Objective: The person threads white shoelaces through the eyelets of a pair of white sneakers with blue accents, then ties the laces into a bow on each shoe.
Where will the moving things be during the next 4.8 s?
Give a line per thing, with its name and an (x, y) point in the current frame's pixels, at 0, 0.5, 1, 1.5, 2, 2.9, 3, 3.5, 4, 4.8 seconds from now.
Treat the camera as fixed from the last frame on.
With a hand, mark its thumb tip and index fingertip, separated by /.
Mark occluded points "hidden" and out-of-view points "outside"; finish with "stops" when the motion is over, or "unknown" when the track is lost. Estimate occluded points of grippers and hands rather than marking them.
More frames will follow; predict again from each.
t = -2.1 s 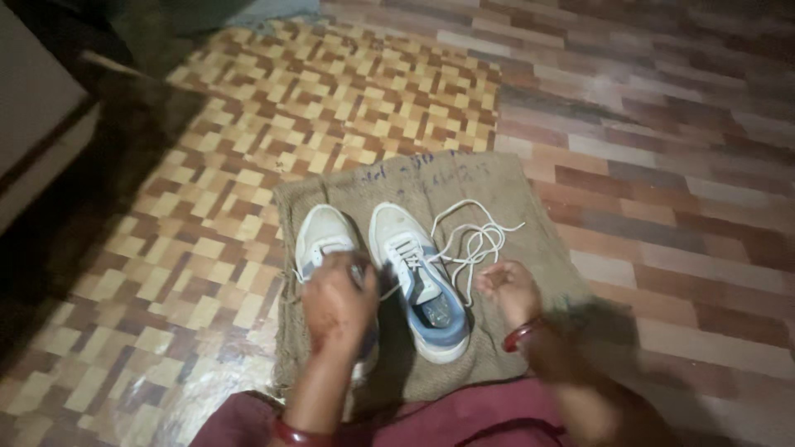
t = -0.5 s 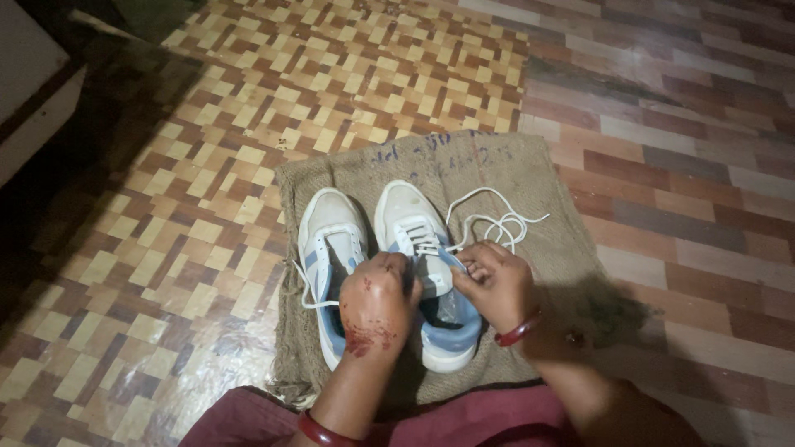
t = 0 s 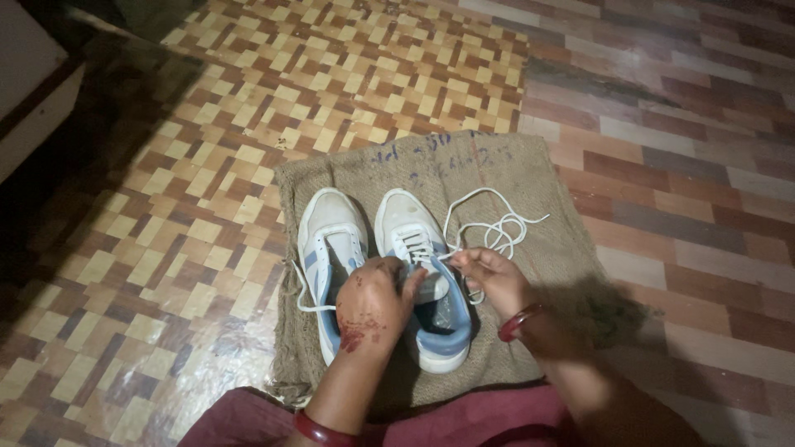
white shoelace: (425, 252) (418, 253) (415, 242) (410, 251) (409, 247) stops
left hand: (417, 274)/(400, 273) (429, 260)/(439, 266) (298, 215)/(303, 203) (364, 260)/(374, 245) (385, 269)/(390, 257) (390, 264)/(387, 258) (395, 270)/(392, 262) (398, 272)/(396, 270) stops
right hand: (460, 256)/(450, 258) (428, 332)/(422, 311) (458, 278)/(453, 229) (448, 270)/(448, 257) (429, 271)/(432, 241) (425, 284)/(421, 270) stops

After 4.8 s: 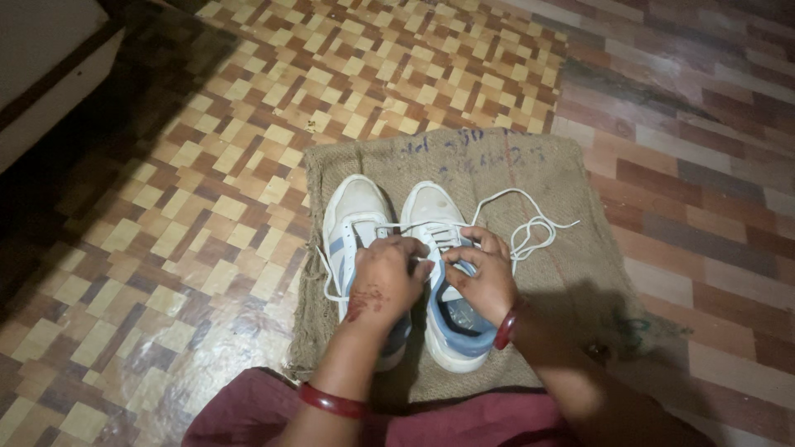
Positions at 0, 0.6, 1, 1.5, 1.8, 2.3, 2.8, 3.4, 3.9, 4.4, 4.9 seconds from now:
white shoelace: (442, 235) (443, 233) (459, 250) (464, 251) (455, 253) (474, 250) (459, 247) (462, 245) (456, 255) stops
left hand: (427, 264)/(423, 258) (448, 268)/(424, 244) (447, 273)/(418, 245) (446, 269)/(426, 251) (449, 272)/(436, 252) (438, 255)/(429, 235) (441, 228)/(450, 210) (445, 253)/(454, 239) (438, 263)/(441, 257) stops
right hand: (447, 272)/(447, 260) (452, 273)/(449, 263) (554, 232)/(566, 221) (579, 265)/(580, 259) (472, 269)/(470, 255) (569, 235)/(566, 226) (494, 251)/(486, 239) (477, 275)/(479, 259) (483, 270)/(481, 259) stops

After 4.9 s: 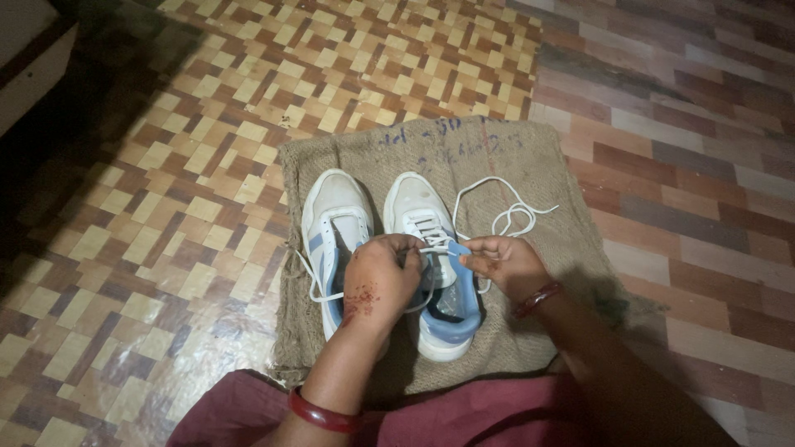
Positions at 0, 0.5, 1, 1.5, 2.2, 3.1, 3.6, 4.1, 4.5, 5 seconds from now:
white shoelace: (436, 245) (435, 245) (436, 239) (429, 230) (425, 228) (425, 230) (426, 230) (450, 247) (480, 246) (440, 249)
left hand: (416, 252)/(419, 249) (419, 254)/(421, 249) (434, 264)/(431, 249) (444, 258)/(437, 252) (444, 258)/(442, 252) (447, 265)/(442, 260) (448, 258)/(443, 257) (449, 276)/(452, 241) (454, 283)/(455, 243) (376, 215)/(367, 209)
right hand: (463, 260)/(459, 250) (463, 261)/(460, 251) (465, 262)/(460, 251) (463, 262)/(459, 250) (461, 263)/(456, 250) (459, 271)/(454, 254) (462, 257)/(455, 249) (467, 252)/(463, 242) (645, 190)/(639, 191) (523, 240)/(518, 233)

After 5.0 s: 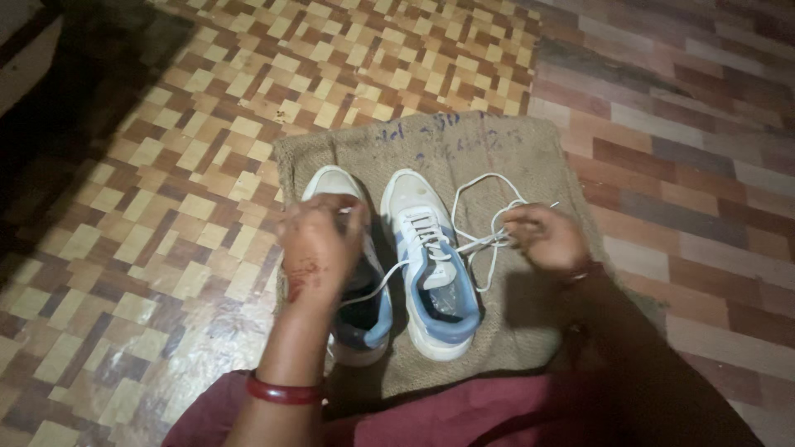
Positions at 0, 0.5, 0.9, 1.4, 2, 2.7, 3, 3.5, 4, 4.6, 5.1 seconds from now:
white shoelace: (435, 245) (433, 240) (433, 239) (427, 228) (430, 232) (434, 229) (438, 219) (444, 229) (443, 239) (444, 233) (433, 234)
left hand: (369, 210)/(360, 204) (427, 271)/(408, 245) (431, 280)/(409, 253) (401, 269)/(395, 271) (413, 233)/(407, 237) (423, 237)/(429, 211) (421, 252)/(442, 227) (438, 246)/(434, 231) (434, 246)/(428, 237) (436, 242)/(432, 235) (368, 229)/(366, 226)
right hand: (518, 235)/(512, 228) (472, 246)/(469, 249) (473, 236)/(466, 241) (465, 242)/(456, 251) (456, 238)/(446, 232) (454, 238)/(446, 225) (445, 246)/(443, 235) (450, 249)/(441, 226) (450, 252)/(446, 238) (453, 242)/(448, 230) (511, 212)/(498, 219)

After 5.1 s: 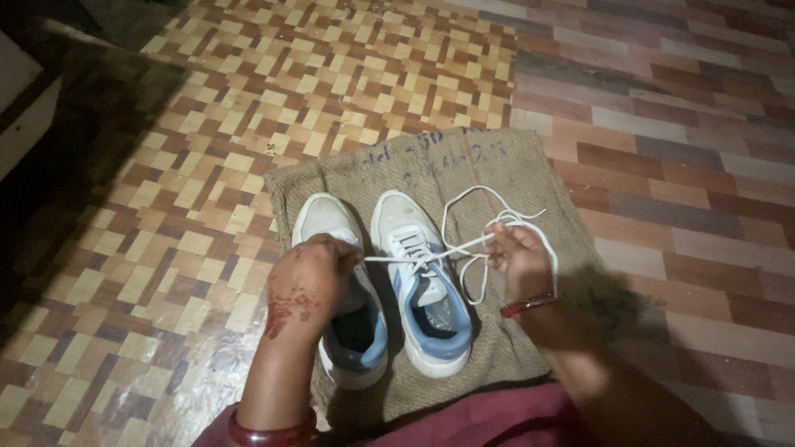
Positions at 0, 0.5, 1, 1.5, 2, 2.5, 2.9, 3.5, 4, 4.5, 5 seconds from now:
white shoelace: (421, 258) (420, 265) (420, 262) (419, 264) (420, 266) (417, 270) (417, 270) (417, 270) (414, 269) (418, 272) (419, 276)
left hand: (357, 257)/(355, 254) (338, 268)/(317, 265) (393, 267)/(399, 254) (398, 278)/(400, 275) (396, 275)/(398, 271) (425, 305)/(389, 259) (420, 310)/(379, 275) (417, 313)/(391, 254) (401, 287)/(396, 277) (389, 280)/(393, 274) (379, 283)/(382, 282)
right hand: (499, 228)/(488, 235) (482, 254)/(493, 277) (446, 268)/(441, 256) (441, 272)/(434, 264) (447, 271)/(447, 264) (452, 275)/(457, 258) (448, 299)/(457, 281) (435, 304)/(420, 246) (447, 294)/(443, 254) (448, 279)/(447, 262) (458, 281)/(461, 274)

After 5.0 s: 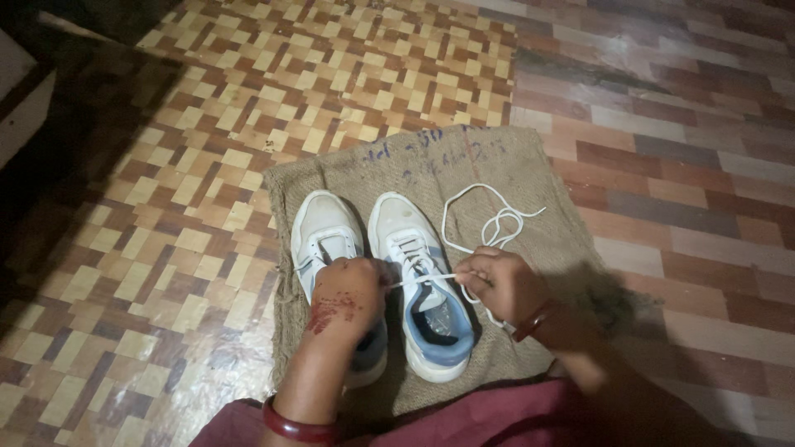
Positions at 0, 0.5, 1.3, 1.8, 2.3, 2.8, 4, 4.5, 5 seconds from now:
white shoelace: (420, 273) (420, 267) (427, 273) (430, 255) (430, 258) (428, 263) (434, 260) (429, 257) (430, 268)
left hand: (379, 281)/(382, 280) (399, 292)/(393, 291) (386, 297)/(376, 300) (403, 250)/(411, 253) (411, 253)/(423, 250) (420, 258)/(431, 251) (427, 265)/(427, 261) stops
right hand: (459, 279)/(461, 272) (445, 272)/(431, 277) (446, 261)/(436, 266) (460, 251)/(446, 246) (458, 250)/(445, 246) (446, 260)/(432, 251) (442, 267)/(437, 261) (436, 277)/(433, 253) (436, 281)/(433, 269)

